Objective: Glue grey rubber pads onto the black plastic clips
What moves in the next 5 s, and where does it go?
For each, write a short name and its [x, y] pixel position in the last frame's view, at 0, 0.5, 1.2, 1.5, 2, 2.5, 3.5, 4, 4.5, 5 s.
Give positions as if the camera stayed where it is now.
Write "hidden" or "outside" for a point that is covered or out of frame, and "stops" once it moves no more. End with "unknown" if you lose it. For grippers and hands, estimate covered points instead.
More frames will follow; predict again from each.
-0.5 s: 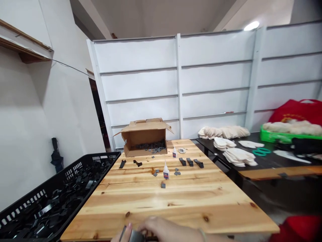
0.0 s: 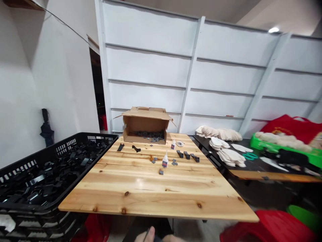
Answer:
black plastic clip: [186, 178] [211, 160] [201, 159] stops
black plastic clip: [136, 149] [136, 149] [142, 148] [152, 174] [149, 173] [151, 180] [154, 179] stops
white glue bottle with long nozzle: [165, 161] [165, 161] [165, 161] [167, 159] [171, 155] [173, 155] [176, 160] stops

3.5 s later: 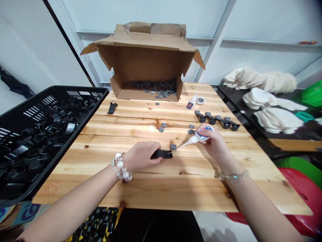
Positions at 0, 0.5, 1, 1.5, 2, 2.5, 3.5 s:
white glue bottle with long nozzle: [201, 136] [199, 136] [200, 135] [200, 136] [202, 136] [205, 136] [208, 135]

